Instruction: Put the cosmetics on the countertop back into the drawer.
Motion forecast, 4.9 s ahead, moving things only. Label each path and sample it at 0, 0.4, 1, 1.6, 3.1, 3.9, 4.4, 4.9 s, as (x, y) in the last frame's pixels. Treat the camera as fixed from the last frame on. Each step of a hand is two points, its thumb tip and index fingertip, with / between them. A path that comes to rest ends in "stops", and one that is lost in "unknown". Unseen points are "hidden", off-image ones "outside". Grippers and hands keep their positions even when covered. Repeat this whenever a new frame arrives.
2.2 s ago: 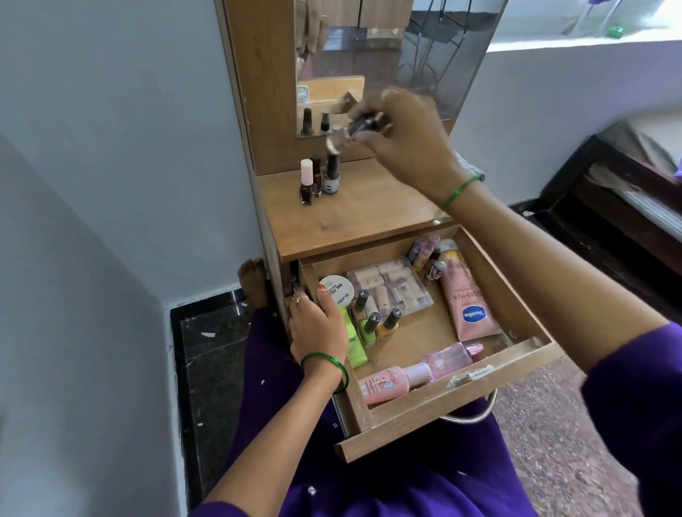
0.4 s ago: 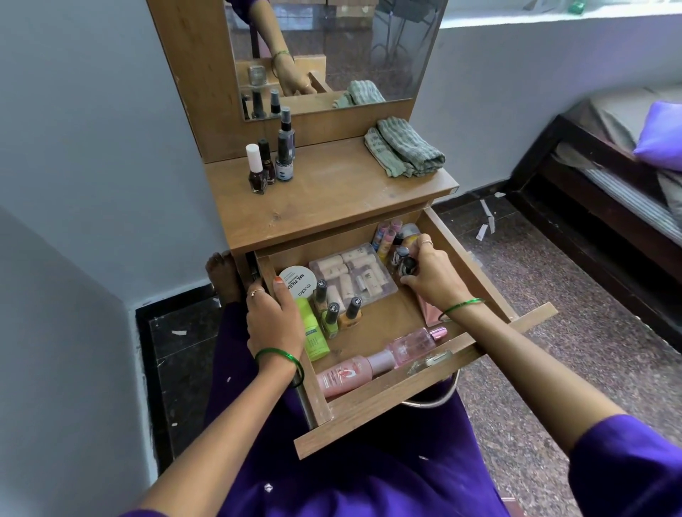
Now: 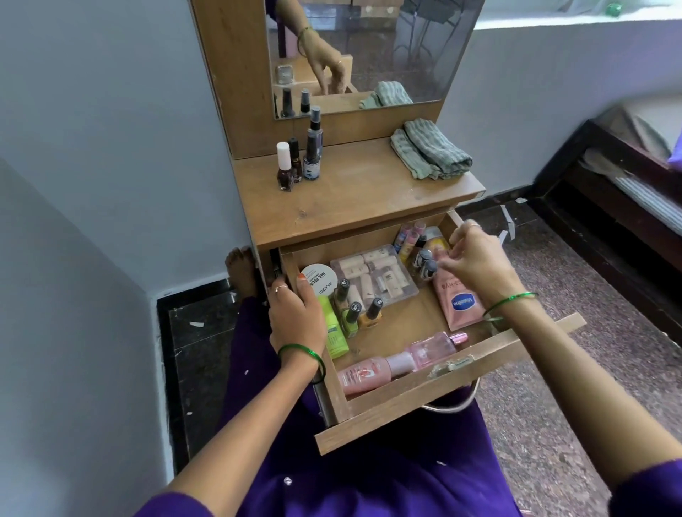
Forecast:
dark nail polish with white cap: (285, 167) (285, 167) (281, 172) (416, 237) (390, 303) stops
maroon nail polish with black cap: (295, 161) (295, 161) (295, 161) (295, 161) (295, 161) (295, 161) (297, 155) (427, 281)
right hand: (440, 261)/(450, 247) (326, 173)/(311, 138) (301, 150)/(265, 152) (433, 232)/(419, 227) (395, 308)/(383, 287) (313, 149)/(282, 131) (312, 138)/(294, 139) (441, 276)/(423, 275)

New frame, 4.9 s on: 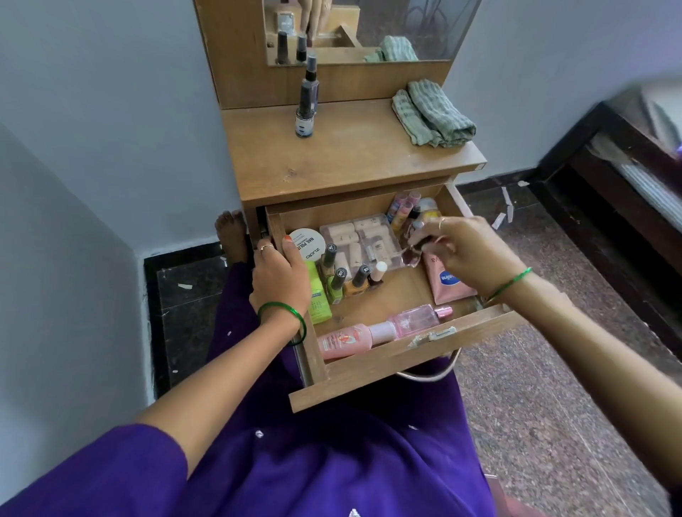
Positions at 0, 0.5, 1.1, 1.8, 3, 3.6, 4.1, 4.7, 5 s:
maroon nail polish with black cap: (417, 250) (394, 276) (398, 268) stops
grey nail polish with black cap: (304, 115) (304, 115) (304, 115) (303, 115) (406, 267) (407, 267) (415, 263) stops
small blue spray bottle: (310, 85) (310, 85) (310, 85) (310, 85) (310, 85) (310, 85) (310, 85) (316, 90) (355, 102)
right hand: (431, 245)/(413, 244) (405, 269)/(393, 265) (421, 239)/(398, 235) (304, 115)/(298, 83) (404, 263)/(406, 251) (405, 268)/(404, 249) (386, 164)/(381, 147) (335, 70)/(321, 75) (377, 80)/(361, 87)

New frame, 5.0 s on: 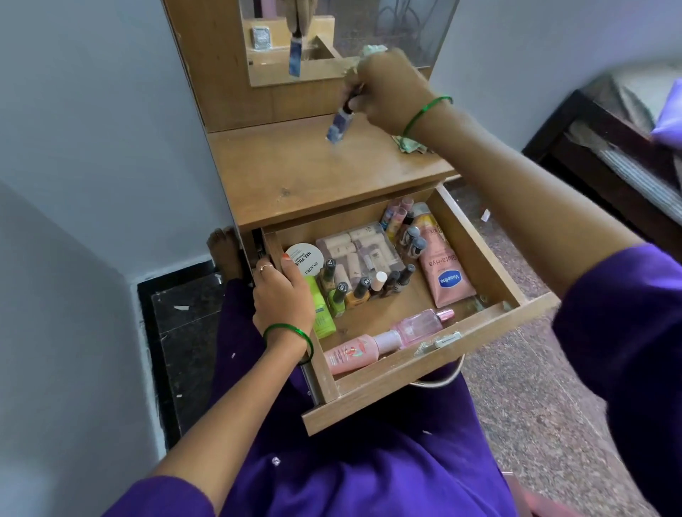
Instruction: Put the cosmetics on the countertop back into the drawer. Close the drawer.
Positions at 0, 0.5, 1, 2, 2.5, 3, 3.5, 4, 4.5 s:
small blue spray bottle: (343, 118) (446, 247) (426, 270) (434, 276) (434, 276) (434, 276) (434, 276) hidden hidden
wooden drawer: (388, 300) (388, 300) (388, 300) (388, 300) (394, 299) (394, 294) (379, 264) (374, 237) (358, 215)
left hand: (280, 257)/(277, 268) (279, 257)/(277, 268) (280, 256)/(278, 269) (280, 256)/(277, 272) (403, 352)/(361, 284) (401, 368)/(378, 311) (368, 296)/(351, 247) (344, 240)/(319, 182) (316, 209)/(315, 177)
right hand: (363, 94)/(347, 102) (465, 235)/(450, 235) (433, 260)/(423, 259) (444, 268)/(438, 256) (493, 330)/(506, 301) (488, 320)/(506, 290) (443, 264)/(474, 239) (361, 286)/(379, 249) (360, 267)/(357, 228)

